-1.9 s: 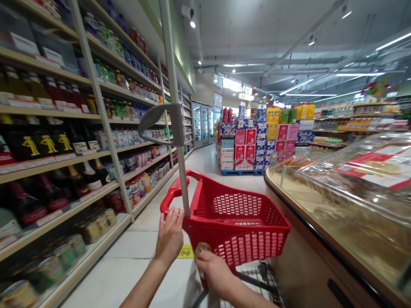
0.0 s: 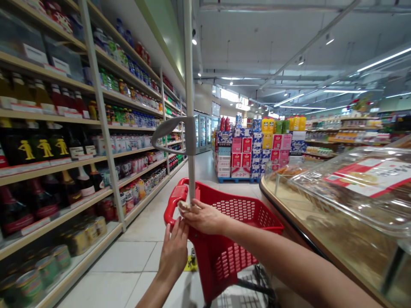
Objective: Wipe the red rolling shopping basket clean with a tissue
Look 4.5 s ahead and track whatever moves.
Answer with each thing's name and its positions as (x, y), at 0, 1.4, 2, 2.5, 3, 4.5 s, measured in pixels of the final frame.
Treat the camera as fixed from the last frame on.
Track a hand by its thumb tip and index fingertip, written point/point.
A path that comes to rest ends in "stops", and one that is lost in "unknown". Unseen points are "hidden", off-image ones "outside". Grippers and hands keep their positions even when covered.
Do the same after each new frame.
red rolling shopping basket: (223, 244) (227, 232) (227, 231) (226, 229) (221, 232) (223, 230)
crumpled white tissue: (184, 207) (199, 224) (235, 230) (270, 229) (264, 233) (242, 228)
left hand: (183, 242)/(189, 222) (179, 247)/(186, 224) (205, 247)/(211, 228) (199, 246)/(206, 227) (192, 245)/(197, 226) (183, 236)/(183, 224)
right hand: (188, 212)/(180, 208) (201, 235)/(192, 225) (247, 243)/(235, 229) (269, 241)/(258, 228) (270, 247)/(258, 230) (248, 238)/(237, 224)

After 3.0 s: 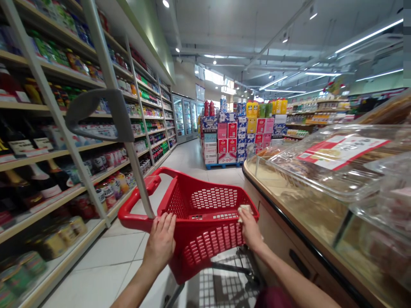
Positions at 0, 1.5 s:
crumpled white tissue: (243, 212) (222, 211)
left hand: (170, 235)/(175, 216) (158, 228)/(158, 216)
right hand: (248, 224)/(238, 210) (228, 219)/(218, 208)

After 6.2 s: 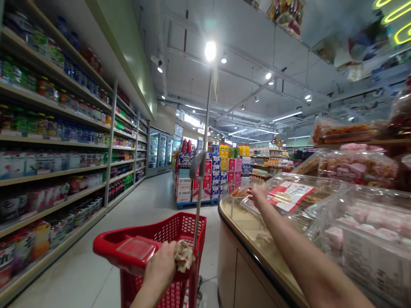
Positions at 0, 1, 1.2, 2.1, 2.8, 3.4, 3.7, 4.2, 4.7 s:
red rolling shopping basket: (166, 248) (180, 270) (187, 265) (182, 267) (183, 264) (185, 261) (179, 264) (184, 262) (185, 262)
crumpled white tissue: (184, 255) (191, 267) (204, 249) (192, 253) (205, 251) (194, 246) (203, 244) (181, 249) (171, 251)
left hand: (173, 249)/(176, 251) (170, 271)/(172, 253) (169, 267)/(165, 250) (177, 273)/(174, 263) (208, 260)/(205, 241) (189, 256)/(192, 244) (190, 256)/(195, 245) (181, 256)/(186, 246) (175, 256)/(179, 247)
right hand: (235, 191)/(230, 189) (198, 271)/(193, 257) (209, 257)/(204, 244) (201, 261)/(193, 249) unknown

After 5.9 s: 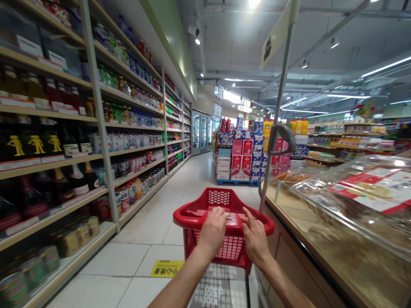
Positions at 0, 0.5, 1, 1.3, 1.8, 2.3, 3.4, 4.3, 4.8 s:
red rolling shopping basket: (223, 228) (215, 229) (213, 231) (215, 230) (221, 229) (218, 233) (191, 248) (197, 252) (205, 251)
crumpled white tissue: (225, 216) (240, 221) (202, 218) (214, 219) (196, 220) (202, 230) (243, 243) (197, 251) (160, 262)
left hand: (217, 221)/(222, 215) (227, 228)/(233, 220) (210, 224)/(216, 216) (212, 225)/(218, 217) (197, 223)/(204, 217) (198, 231)/(203, 228) (230, 252)/(236, 240) (191, 261)/(200, 249) (161, 269)/(167, 258)
right hand: (245, 224)/(244, 209) (243, 227)/(241, 210) (239, 225)/(238, 207) (242, 227)/(241, 208) (249, 226)/(246, 209) (253, 224)/(251, 210) (263, 234)/(256, 225) (273, 227)/(271, 232) (253, 239)/(252, 241)

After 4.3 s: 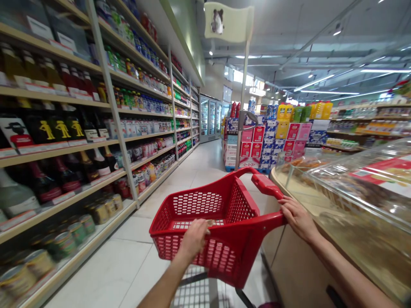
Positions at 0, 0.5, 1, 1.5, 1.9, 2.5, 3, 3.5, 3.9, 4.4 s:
red rolling shopping basket: (209, 226) (216, 226) (211, 221) (216, 222) (213, 217) (211, 216) (208, 208) (208, 191) (206, 204) (207, 216)
crumpled white tissue: (209, 225) (177, 231) (245, 228) (256, 243) (263, 232) (273, 208) (266, 201) (252, 193) (249, 215) (260, 202)
left hand: (203, 232)/(212, 224) (177, 237)/(182, 229) (236, 219)/(245, 213) (215, 232)/(218, 221) (212, 232)/(215, 220) (210, 234)/(214, 220) (209, 221)/(213, 210) (215, 204)/(215, 197) (211, 217)/(214, 206) (209, 232)/(213, 218)
right hand: (284, 208)/(281, 213) (262, 218)/(262, 220) (246, 234)/(243, 216) (261, 244)/(253, 236) (266, 242)/(257, 234) (270, 234)/(262, 223) (263, 218)/(257, 208) (255, 193)/(255, 185) (250, 215)/(246, 213) (259, 220)/(254, 217)

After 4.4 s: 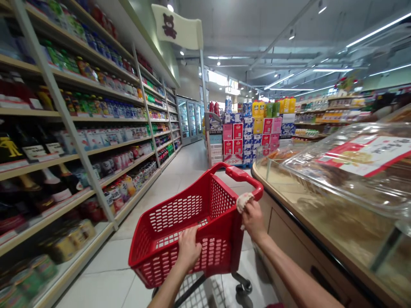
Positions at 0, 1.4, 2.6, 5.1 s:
red rolling shopping basket: (191, 228) (187, 239) (185, 270) (194, 256)
crumpled white tissue: (244, 202) (200, 235) (235, 237) (227, 250)
left hand: (195, 245)/(199, 228) (189, 259)/(193, 239) (187, 287)/(196, 264) (229, 268)/(230, 252)
right hand: (245, 221)/(240, 218) (210, 240)/(204, 236) (235, 251)/(231, 245) unknown

